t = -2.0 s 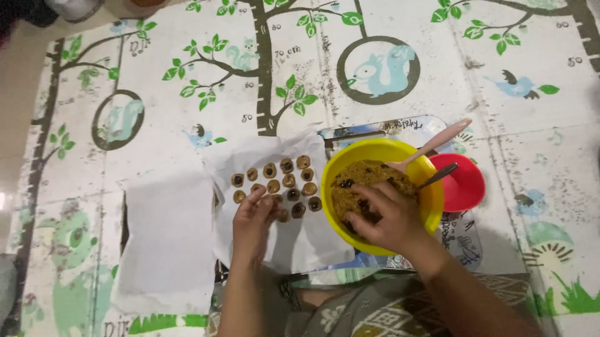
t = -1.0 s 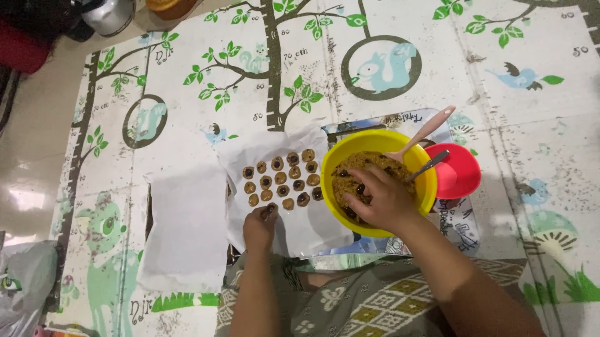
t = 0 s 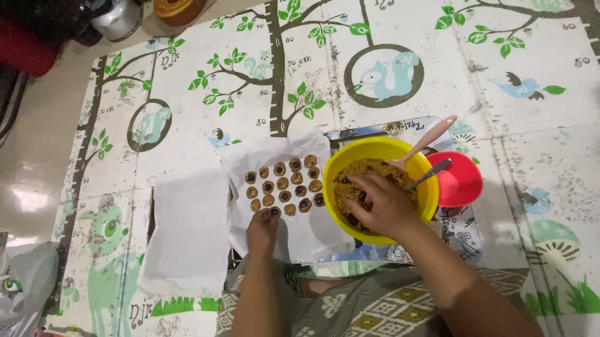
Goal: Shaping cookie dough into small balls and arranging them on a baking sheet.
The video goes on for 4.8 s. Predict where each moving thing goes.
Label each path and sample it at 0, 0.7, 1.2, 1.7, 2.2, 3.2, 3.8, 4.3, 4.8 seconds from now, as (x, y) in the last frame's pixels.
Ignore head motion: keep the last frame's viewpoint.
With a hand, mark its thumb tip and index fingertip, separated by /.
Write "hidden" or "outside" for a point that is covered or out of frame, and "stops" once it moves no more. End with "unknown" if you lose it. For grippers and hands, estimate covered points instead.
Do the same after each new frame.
metal spoon: (418, 182) (418, 182) (418, 182) (418, 182) (418, 182) (418, 182) (418, 182) (419, 188) (412, 194)
left hand: (276, 218)/(269, 212) (276, 214)/(270, 209) (279, 214)/(276, 207) (275, 212)/(267, 204) (276, 211)/(268, 205) (211, 239)/(244, 214) (203, 248)/(254, 212) (219, 248)/(271, 212) (252, 230)/(285, 211)
right hand: (350, 202)/(351, 178) (349, 205)/(348, 179) (348, 205)/(346, 179) (351, 202)/(350, 179) (350, 202)/(348, 178) (468, 147)/(475, 136) (418, 175)/(426, 182) (428, 168)/(437, 171) (422, 186)/(418, 183)

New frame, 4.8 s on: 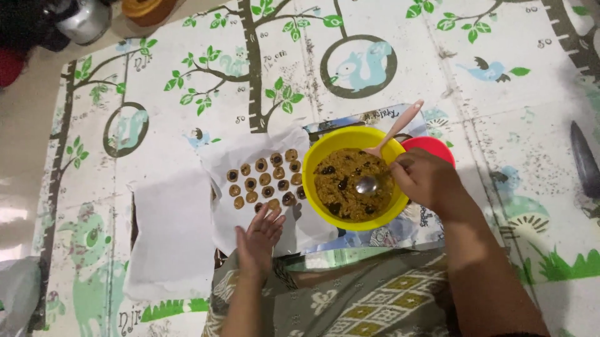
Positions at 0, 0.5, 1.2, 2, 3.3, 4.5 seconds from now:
metal spoon: (382, 175) (369, 184) (372, 188) (376, 196) (373, 201) (369, 196)
left hand: (236, 225)/(269, 205) (275, 223)/(289, 207) (302, 233)/(303, 214) (295, 229)/(298, 217) (293, 230)/(297, 219) (325, 255)/(322, 227)
right hand: (398, 169)/(395, 167) (373, 181)/(377, 186) (381, 173)/(382, 175) (379, 181)/(392, 198) (372, 182)/(386, 200) (371, 184)/(374, 189)

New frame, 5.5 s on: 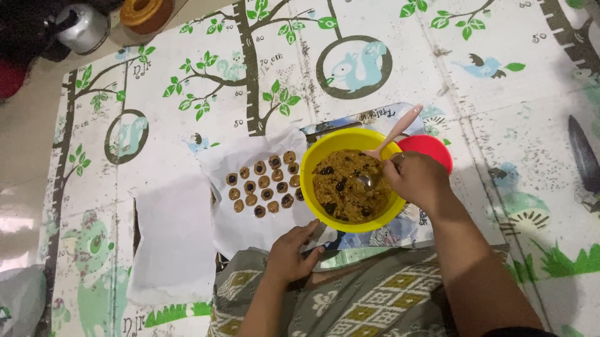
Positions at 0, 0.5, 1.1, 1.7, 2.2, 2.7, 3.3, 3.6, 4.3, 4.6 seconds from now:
left hand: (320, 250)/(318, 222) (320, 249)/(317, 222) (318, 248)/(316, 221) (317, 246)/(314, 220) (317, 246)/(314, 221) (316, 247)/(313, 221) (313, 246)/(311, 221) (309, 241)/(304, 218) (288, 192)/(308, 172) (302, 190)/(307, 174)
right hand: (392, 166)/(396, 175) (385, 166)/(384, 174) (395, 162)/(395, 175) (392, 168)/(399, 180) (367, 177)/(375, 185) (387, 170)/(392, 180) (389, 169)/(394, 181) (392, 167)/(393, 177) (382, 169)/(383, 181) (388, 158)/(390, 177)

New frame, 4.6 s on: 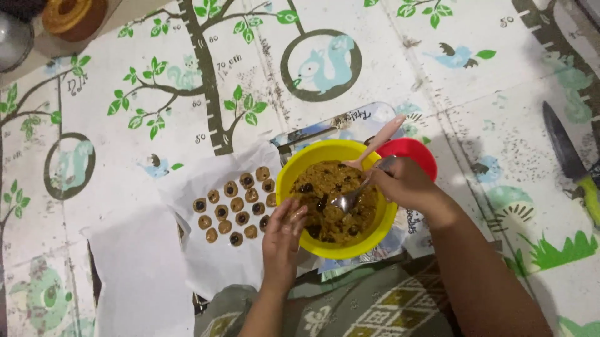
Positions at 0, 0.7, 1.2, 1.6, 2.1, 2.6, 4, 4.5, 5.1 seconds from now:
metal spoon: (360, 189) (326, 211) (325, 214) (346, 194) (369, 190) (376, 185) stops
small brown dough ball: (336, 202) (285, 207) (286, 207) (288, 211) (302, 211) (307, 221) (323, 224) (318, 225) (318, 221)
left hand: (286, 225)/(289, 200) (296, 218)/(277, 203) (289, 216)/(278, 203) (291, 217)/(286, 206) (306, 222)/(301, 206) (313, 227)/(309, 213) (316, 223)/(324, 207) (308, 219)/(320, 205) (310, 220)/(312, 204)
right hand: (375, 175)/(378, 195) (340, 213)/(338, 212) (341, 218)/(338, 214) (370, 192)/(367, 203) (380, 175)/(399, 196) (323, 228)/(306, 210) (322, 234)/(319, 213) (321, 225)/(315, 210) (316, 233)/(312, 201)

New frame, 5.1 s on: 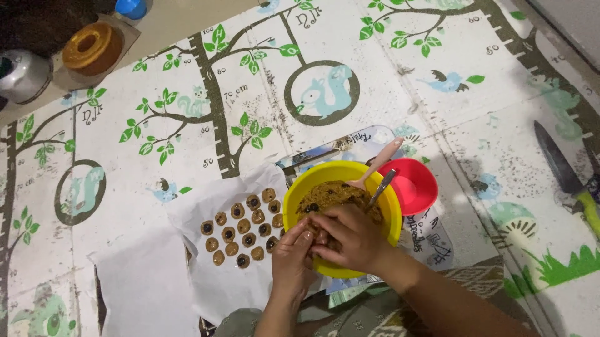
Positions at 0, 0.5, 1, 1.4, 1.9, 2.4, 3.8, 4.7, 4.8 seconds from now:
left hand: (309, 235)/(310, 219) (313, 238)/(312, 222) (319, 242)/(314, 219) (317, 239)/(314, 216) (330, 246)/(317, 214) (325, 242)/(322, 217) (324, 251)/(343, 232) (286, 246)/(327, 232) (254, 240)/(305, 218)
right hand: (316, 247)/(312, 215) (317, 252)/(317, 216) (321, 247)/(311, 226) (320, 243)/(311, 229) (324, 246)/(315, 234) (322, 254)/(312, 221) (310, 304)/(302, 237) (300, 307)/(282, 267) (291, 308)/(270, 279)

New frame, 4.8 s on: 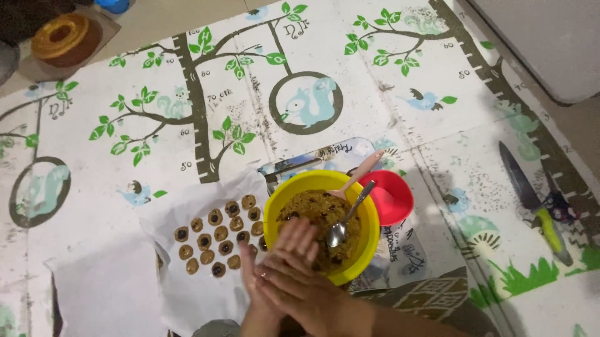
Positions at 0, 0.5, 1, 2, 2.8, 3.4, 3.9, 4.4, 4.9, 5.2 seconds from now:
small brown dough ball: hidden hidden (287, 244) hidden (295, 245) (301, 245) (304, 243) (300, 252) (295, 253) (292, 253)
left hand: (239, 241)/(293, 220) (230, 244)/(287, 219) (257, 233)/(293, 220) (236, 238)/(290, 217) (245, 244)/(295, 213) (251, 244)/(305, 218) (258, 243)/(304, 219) (264, 235)/(301, 219) (232, 242)/(291, 214) (241, 242)/(297, 215)
right hand: (277, 310)/(256, 280) (286, 307)/(270, 248) (301, 258)/(298, 218) (289, 293)/(283, 238) (295, 262)/(292, 233) (311, 249)/(296, 230) (310, 245)/(303, 232) (311, 251)/(296, 245) (292, 284)/(277, 250) (299, 265)/(292, 228)

